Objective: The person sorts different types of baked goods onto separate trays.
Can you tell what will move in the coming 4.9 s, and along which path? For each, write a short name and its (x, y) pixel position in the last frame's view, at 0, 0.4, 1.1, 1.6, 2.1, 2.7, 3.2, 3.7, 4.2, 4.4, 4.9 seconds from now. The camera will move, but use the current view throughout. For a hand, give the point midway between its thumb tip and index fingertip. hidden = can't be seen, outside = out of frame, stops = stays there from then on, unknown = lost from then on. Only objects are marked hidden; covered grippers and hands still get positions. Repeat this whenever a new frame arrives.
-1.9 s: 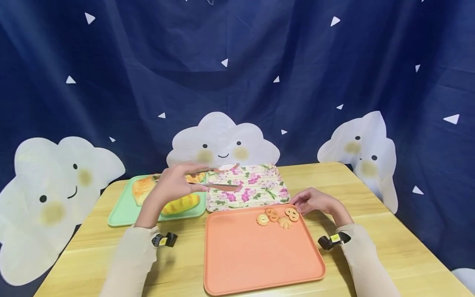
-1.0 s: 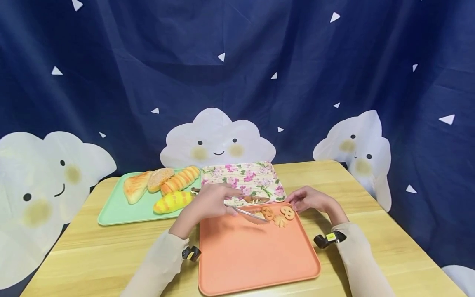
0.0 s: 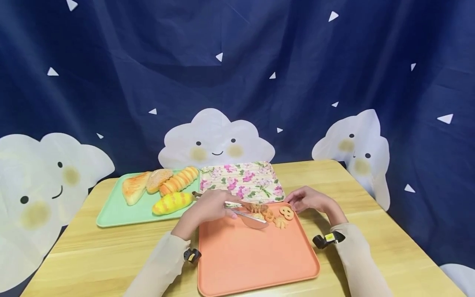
metal tongs: (237, 209) (236, 208) (237, 208) (220, 178) (203, 165) (201, 174) (201, 176) (201, 177) (201, 176) (209, 175) (234, 186)
round pale cookie: (258, 217) (258, 217) (259, 217) (243, 174) (215, 152) (210, 165) (211, 170) (211, 172) hidden hidden hidden
left hand: (238, 210) (238, 209) (239, 210) (223, 178) (203, 162) (202, 171) (202, 174) (202, 176) (204, 174) (212, 173) (237, 186)

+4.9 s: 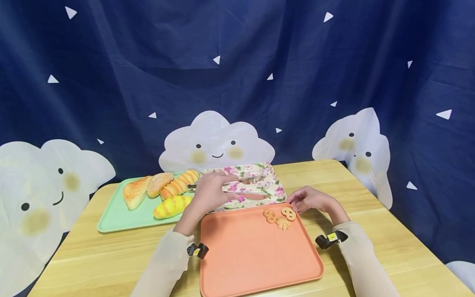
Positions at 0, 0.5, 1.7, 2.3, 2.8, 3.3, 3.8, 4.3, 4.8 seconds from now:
metal tongs: (235, 187) (249, 205) (248, 208) (247, 210) (246, 209) (239, 200) (244, 207) (244, 206) (241, 202)
brown pretzel-shaped cookie: (269, 216) (269, 216) (269, 216) (267, 214) (265, 215) (263, 220) (263, 216) (263, 216) (260, 212)
left hand: (238, 188) (252, 205) (250, 209) (250, 211) (249, 210) (244, 202) (247, 208) (247, 208) (245, 205)

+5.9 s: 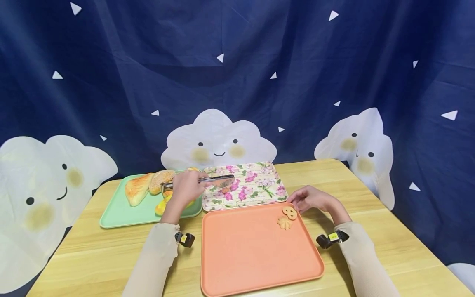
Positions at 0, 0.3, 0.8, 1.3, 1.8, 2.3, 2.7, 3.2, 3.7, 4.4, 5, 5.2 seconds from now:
metal tongs: (204, 181) (201, 180) (200, 182) (201, 182) (219, 183) (258, 205) (264, 215) (265, 217) (264, 215) (262, 212) (256, 207) (258, 210)
left hand: (208, 181) (205, 181) (203, 182) (205, 183) (226, 185) (260, 205) (267, 216) (266, 219) (263, 221) (264, 213) stops

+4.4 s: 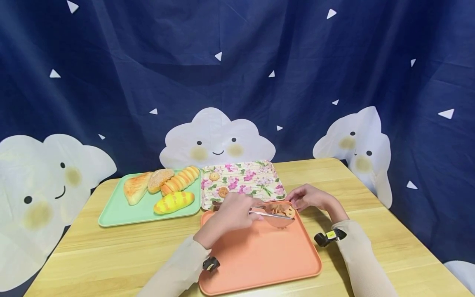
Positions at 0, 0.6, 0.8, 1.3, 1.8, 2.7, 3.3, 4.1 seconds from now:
metal tongs: (260, 210) (254, 205) (256, 209) (263, 214) (257, 205) (221, 188) (217, 189) (234, 190)
pale flower-shaped cookie: (281, 214) (286, 221) (286, 221) (284, 218) (281, 207) (240, 187) (236, 191) (242, 193)
left hand: (263, 212) (258, 207) (259, 210) (265, 217) (260, 206) (224, 188) (219, 188) (239, 192)

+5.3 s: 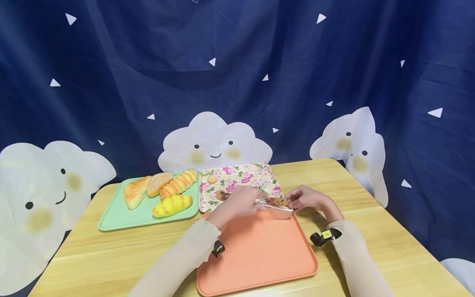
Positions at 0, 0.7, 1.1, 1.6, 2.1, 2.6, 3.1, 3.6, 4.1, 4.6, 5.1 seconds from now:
metal tongs: (263, 203) (252, 209) (247, 208) (228, 188) (214, 173) (211, 177) (210, 178) (211, 178) (202, 177) (169, 205) (156, 219)
golden pretzel-shaped cookie: (282, 207) (273, 212) (268, 213) (250, 186) (231, 168) (225, 171) (225, 173) (229, 177) stops
left hand: (265, 206) (253, 211) (249, 210) (231, 188) (215, 170) (212, 174) (213, 176) (212, 176) (204, 176) (174, 203) (156, 219)

